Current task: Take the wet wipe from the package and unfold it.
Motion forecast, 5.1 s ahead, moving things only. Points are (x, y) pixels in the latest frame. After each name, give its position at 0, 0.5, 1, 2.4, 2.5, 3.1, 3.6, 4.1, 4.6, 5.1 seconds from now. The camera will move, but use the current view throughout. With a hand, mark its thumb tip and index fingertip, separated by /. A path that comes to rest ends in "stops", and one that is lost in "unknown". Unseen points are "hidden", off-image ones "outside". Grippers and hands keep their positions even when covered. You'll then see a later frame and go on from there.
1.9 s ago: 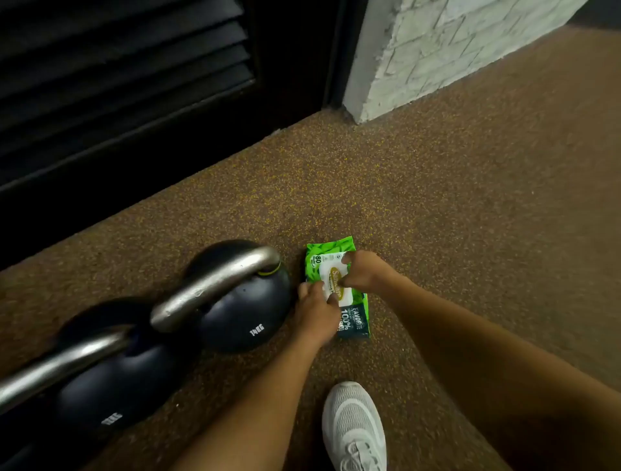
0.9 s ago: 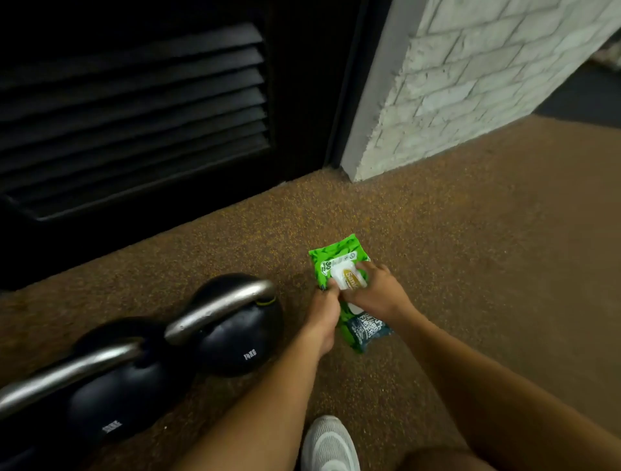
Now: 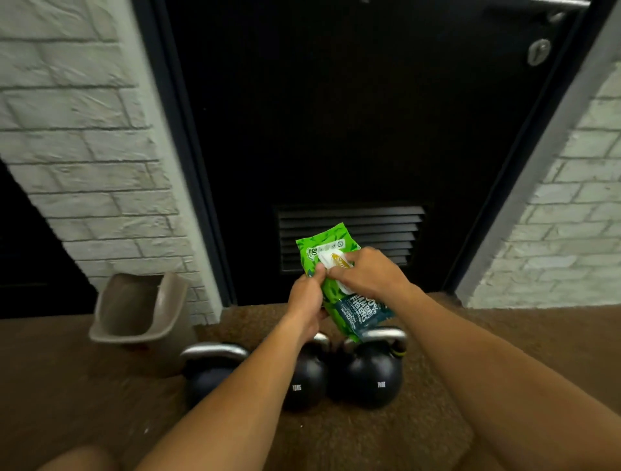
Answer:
green wet wipes package: (343, 281) (295, 295) (305, 304) (314, 317) (314, 316) (314, 321) (315, 326) (309, 315) (309, 311) (321, 317)
white wet wipe: hidden hidden hidden (298, 283) (296, 281) (293, 286) (303, 267) (351, 285) (351, 324) (309, 293)
left hand: (321, 267)/(335, 269) (254, 283)/(274, 286) (265, 288)/(286, 290) (301, 294)/(304, 300) (299, 293)/(302, 296) (297, 297)/(300, 298) (286, 296)/(305, 306) (303, 320)/(300, 308) (284, 295)/(300, 294) (307, 307)/(306, 297)
right hand: (329, 267)/(349, 281) (304, 266)/(306, 231) (288, 306)/(284, 283) (332, 293)/(321, 293) (323, 298)/(317, 297) (299, 296)/(306, 304) (322, 237)/(319, 239) (332, 246)/(331, 250) (304, 306)/(299, 297) (319, 276)/(314, 269)

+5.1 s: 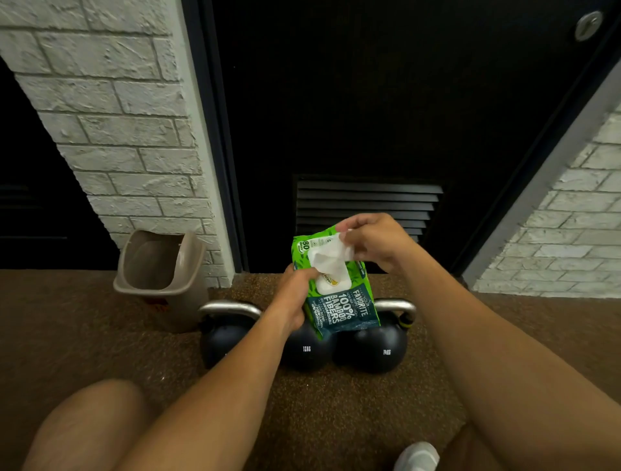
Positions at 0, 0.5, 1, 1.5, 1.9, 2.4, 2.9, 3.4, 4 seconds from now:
green wet wipes package: (335, 284) (367, 288) (433, 292) (463, 335) (439, 370) (432, 381) stops
white wet wipe: (331, 255) (350, 266) (391, 263) (444, 283) (447, 301) (442, 285) (385, 254) (324, 252) (319, 256)
left hand: (327, 269)/(325, 261) (359, 279)/(355, 270) (400, 270)/(404, 268) (450, 295)/(447, 283) (449, 294)/(452, 295) (442, 279)/(445, 282) (380, 244)/(382, 246) (317, 241)/(310, 233) (314, 261)/(310, 233)
right hand: (342, 240)/(338, 233) (370, 242)/(375, 237) (434, 279)/(434, 278) (467, 328)/(467, 329) (442, 359)/(443, 364) (456, 273)/(440, 283) (397, 241)/(403, 243) (331, 246)/(336, 218) (330, 254)/(328, 232)

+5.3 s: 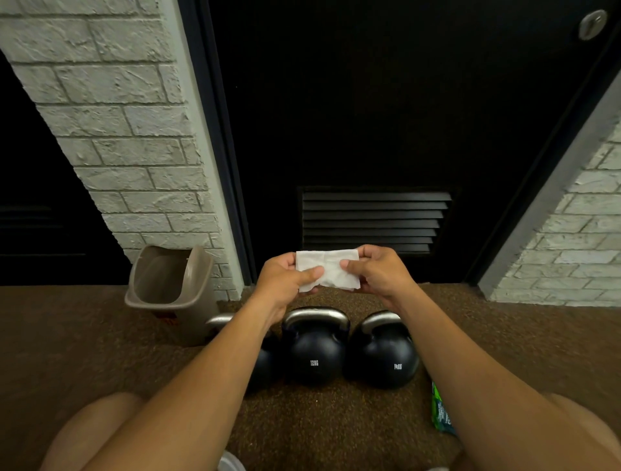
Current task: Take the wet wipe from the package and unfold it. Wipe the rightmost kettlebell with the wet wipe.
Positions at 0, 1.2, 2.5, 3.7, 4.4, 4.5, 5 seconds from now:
white wet wipe: (328, 269) (351, 303) (399, 312) (401, 312) (373, 312) (371, 312) (408, 311)
left hand: (323, 272)/(317, 262) (344, 295)/(351, 284) (371, 297)/(373, 302) (360, 326)/(360, 326) (367, 333)/(362, 327) (366, 335)/(362, 327) (363, 339)/(361, 329)
right hand: (341, 265)/(343, 262) (349, 288)/(352, 286) (404, 322)/(399, 304) (410, 327)/(399, 305) (376, 334)/(368, 320) (381, 335)/(369, 321) (408, 320)/(407, 305)

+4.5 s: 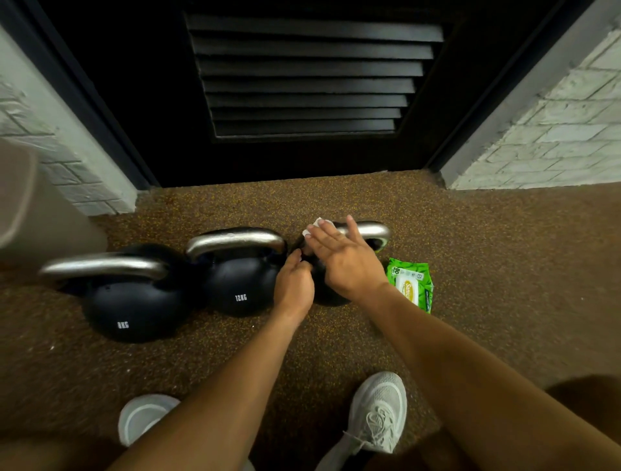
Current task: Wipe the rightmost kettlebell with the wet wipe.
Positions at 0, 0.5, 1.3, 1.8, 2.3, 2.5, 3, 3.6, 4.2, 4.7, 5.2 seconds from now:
white wet wipe: (315, 228) (367, 223) (374, 220) (319, 223) (315, 226) (313, 228) (309, 232) (375, 224) (378, 258) (370, 259) (351, 256)
left hand: (309, 261)/(304, 247) (305, 265)/(302, 249) (303, 265)/(303, 250) (299, 273)/(297, 257) (288, 283)/(287, 267) (287, 281)/(287, 264) (296, 275)/(295, 259) (301, 272)/(299, 255) (298, 273)/(297, 256) (300, 272)/(297, 256) (294, 273)/(294, 256)
right hand: (329, 262)/(313, 239) (366, 236)/(366, 214) (387, 235)/(376, 214) (332, 254)/(322, 232) (302, 285)/(290, 259) (302, 285)/(294, 264) (331, 256)/(314, 236) (390, 232)/(374, 213) (383, 262)/(372, 257) (366, 270)/(365, 263) (323, 259)/(320, 261)

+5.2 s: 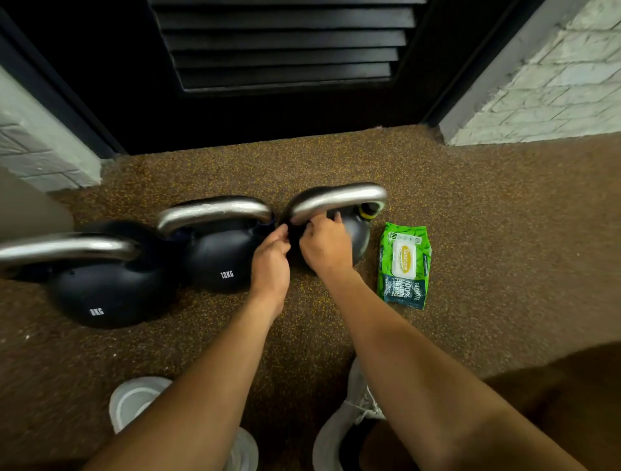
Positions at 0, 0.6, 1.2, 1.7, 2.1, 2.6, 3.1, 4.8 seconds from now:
white wet wipe: (346, 224) (317, 220) (309, 221) (364, 202) (315, 214) (367, 196) (382, 210) (358, 186)
left hand: (284, 246)/(283, 226) (287, 242)/(287, 224) (289, 243)/(290, 224) (293, 243)/(290, 226) (295, 238)/(298, 222) (292, 242)/(290, 225) stops
right hand: (315, 229)/(312, 231) (319, 222)/(315, 209) (303, 233)/(302, 215) (362, 216)/(362, 210) (312, 219)/(304, 210) (377, 194)/(366, 200) (382, 208)/(381, 203) (361, 201)/(359, 186)

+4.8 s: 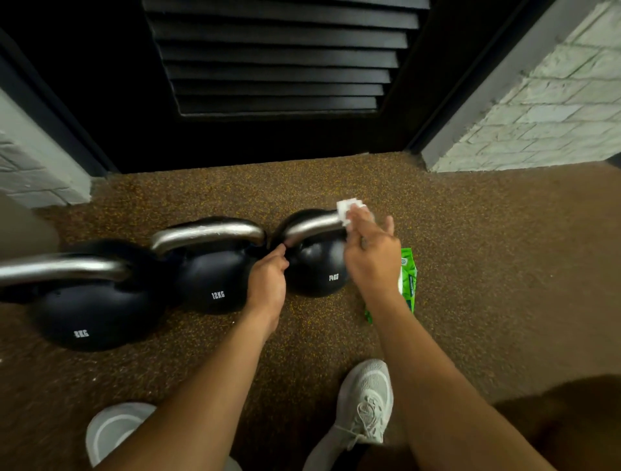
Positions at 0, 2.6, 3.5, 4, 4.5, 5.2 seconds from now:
white wet wipe: (349, 210) (281, 231) (327, 213) (302, 220) (372, 211) (359, 215)
left hand: (284, 261)/(282, 245) (298, 272)/(299, 259) (302, 275)/(300, 260) (297, 230)/(286, 234) stops
right hand: (352, 224)/(350, 210) (284, 228)/(301, 221) (331, 209)/(321, 210) (300, 214)/(295, 218) (370, 206)/(361, 210) (357, 214)/(366, 223)

